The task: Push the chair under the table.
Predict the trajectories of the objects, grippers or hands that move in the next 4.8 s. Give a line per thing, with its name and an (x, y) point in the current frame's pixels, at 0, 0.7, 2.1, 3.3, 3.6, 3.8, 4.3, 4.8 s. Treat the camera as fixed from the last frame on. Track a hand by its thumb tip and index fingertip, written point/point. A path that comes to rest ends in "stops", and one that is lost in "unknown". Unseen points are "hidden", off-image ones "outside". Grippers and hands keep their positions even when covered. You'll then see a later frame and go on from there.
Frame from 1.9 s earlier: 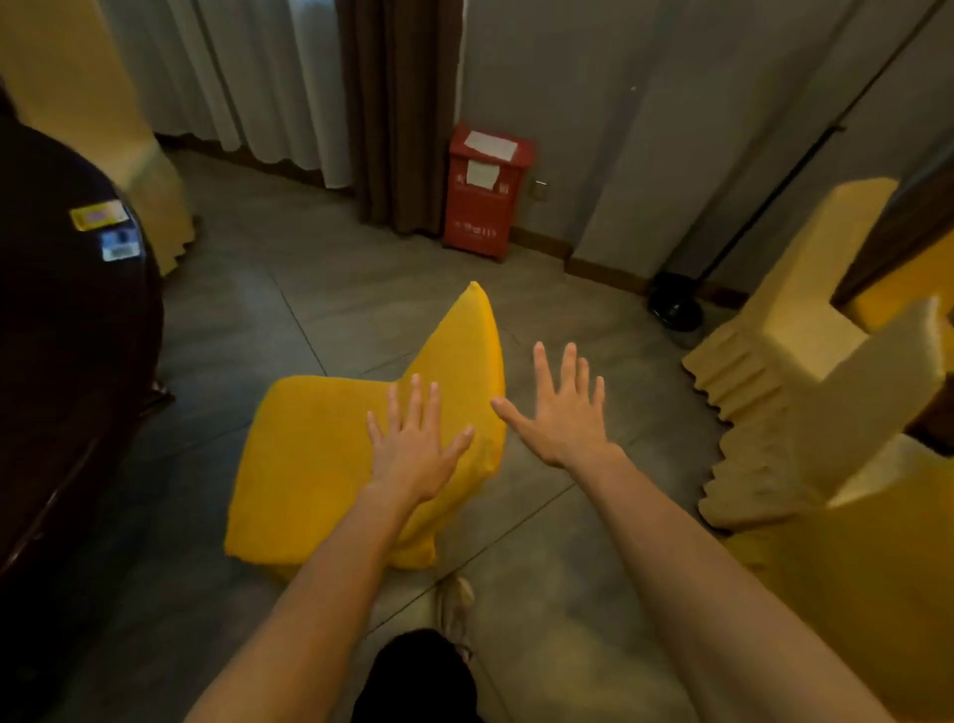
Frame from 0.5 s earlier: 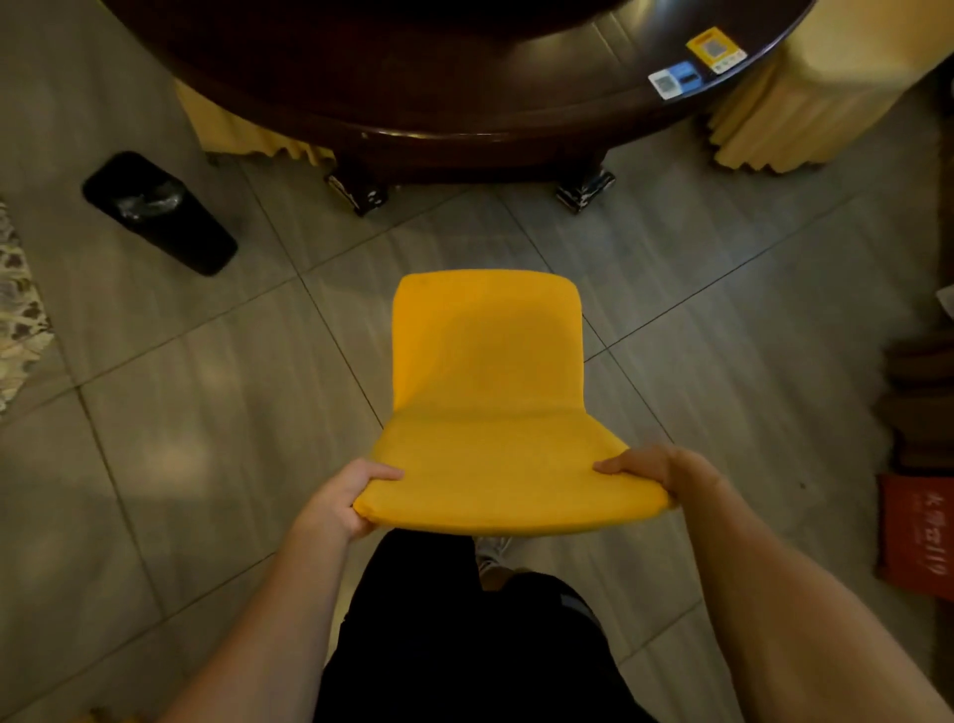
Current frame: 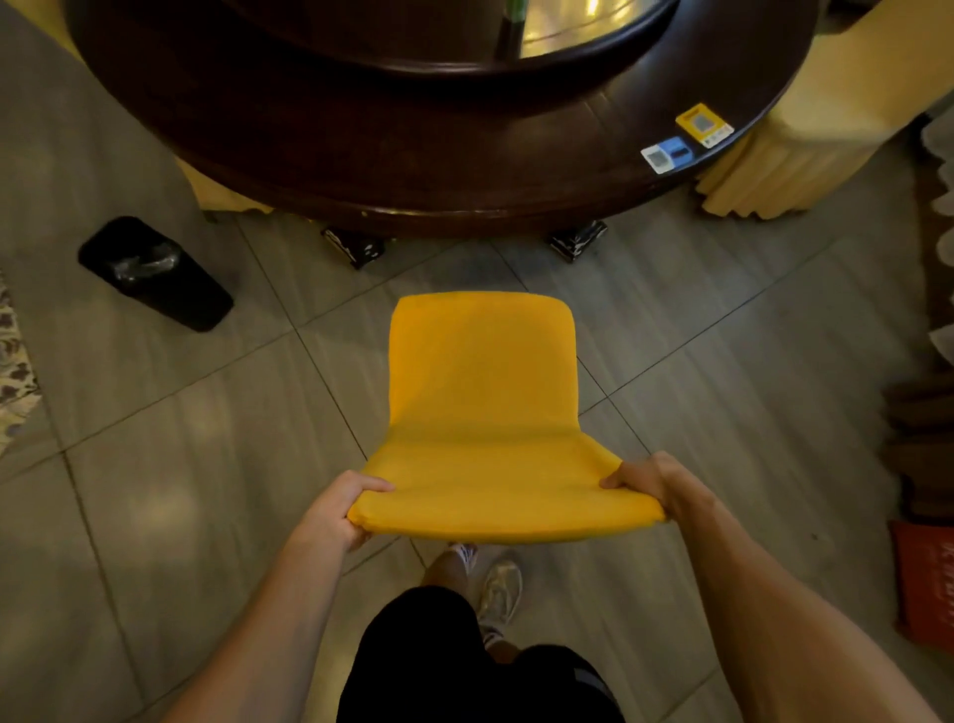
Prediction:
bright yellow covered chair: (486, 425) (480, 322) (835, 63) stops
left hand: (398, 493)/(400, 492) (394, 280)/(391, 280) (702, 189)/(680, 159) outside outside outside outside outside
right hand: (600, 483)/(633, 478) (585, 279)/(606, 285) (769, 199)/(817, 184) outside outside outside outside outside

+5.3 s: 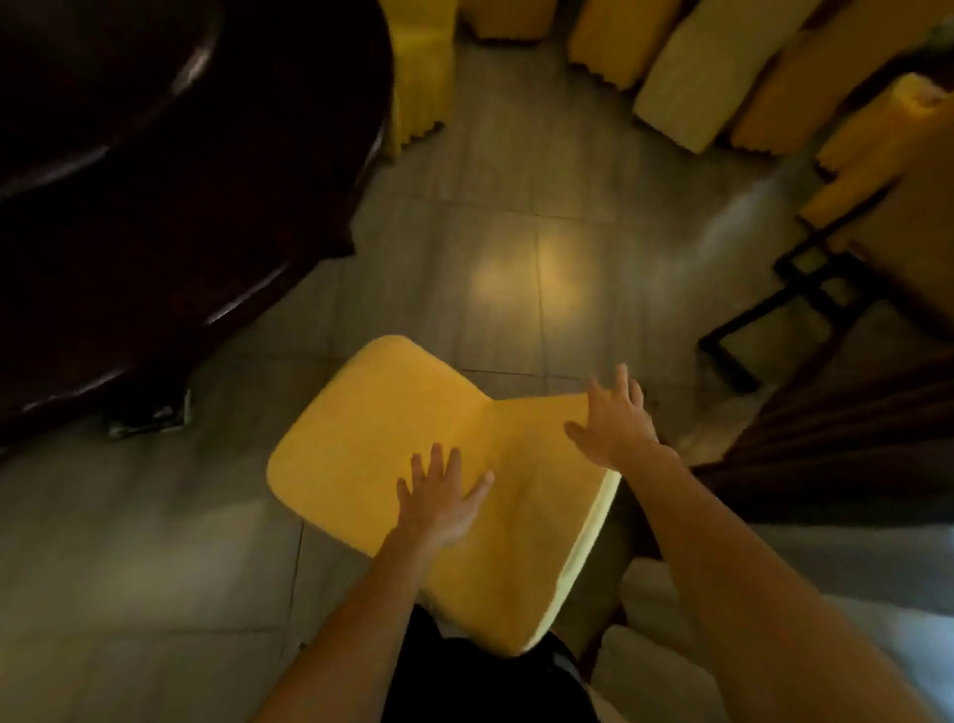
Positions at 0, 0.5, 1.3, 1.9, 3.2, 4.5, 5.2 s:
pale yellow covered chair: (455, 470) (455, 470) (449, 463) (416, 415) (369, 366) (370, 301) (359, 303)
left hand: (489, 473)/(453, 448) (465, 499)/(420, 514) (545, 588)/(529, 565) (469, 483)/(464, 468) (374, 447)/(374, 424) (384, 260)/(377, 257) (453, 168)/(420, 146)
right hand: (567, 421)/(592, 371) (522, 418)/(504, 377) (609, 471)/(590, 458) (547, 370)/(534, 362) (475, 340)/(452, 329) (440, 192)/(417, 186) (468, 157)/(445, 100)

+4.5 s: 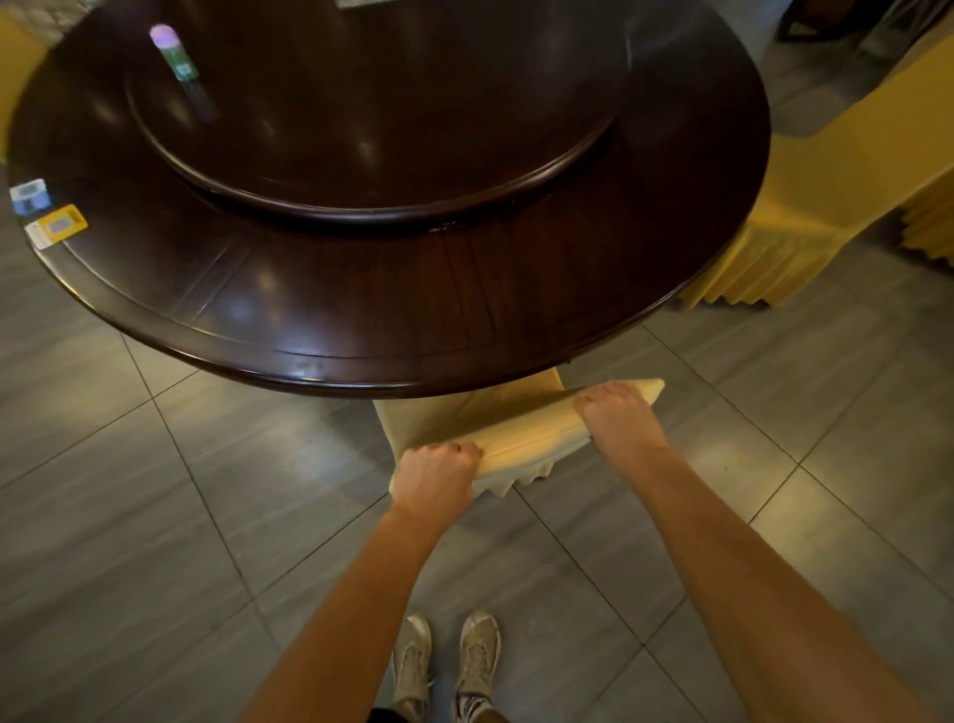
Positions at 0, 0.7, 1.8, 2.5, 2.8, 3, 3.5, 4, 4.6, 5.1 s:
pale yellow covered chair: (499, 432) (489, 428) (584, 415) stops
golden yellow covered chair: (827, 186) (827, 186) (827, 186) (827, 186) (827, 186) (827, 186) (827, 186) (864, 143) (861, 146) (866, 127)
left hand: (463, 463)/(465, 451) (616, 429)/(606, 376) outside outside outside outside outside outside outside outside
right hand: (596, 429)/(578, 405) (660, 418)/(679, 345) outside outside outside outside outside outside outside outside

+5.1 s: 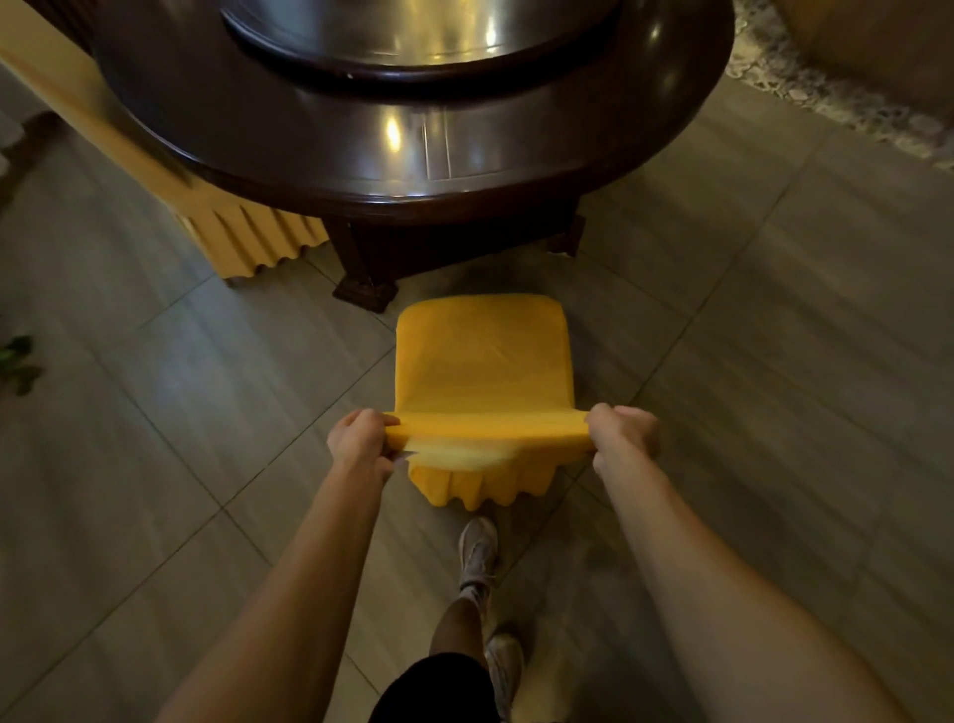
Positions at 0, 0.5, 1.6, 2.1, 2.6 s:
golden yellow covered chair: (486, 405) (486, 348) (528, 241) (541, 213) (540, 194)
left hand: (400, 427)/(388, 415) (429, 361)/(409, 348) (469, 228)/(447, 229) (472, 204)/(455, 208) (459, 144)/(444, 156)
right hand: (597, 416)/(599, 413) (609, 327)/(619, 323) (620, 199)/(630, 203) (611, 174)/(621, 181) (597, 110)/(620, 105)

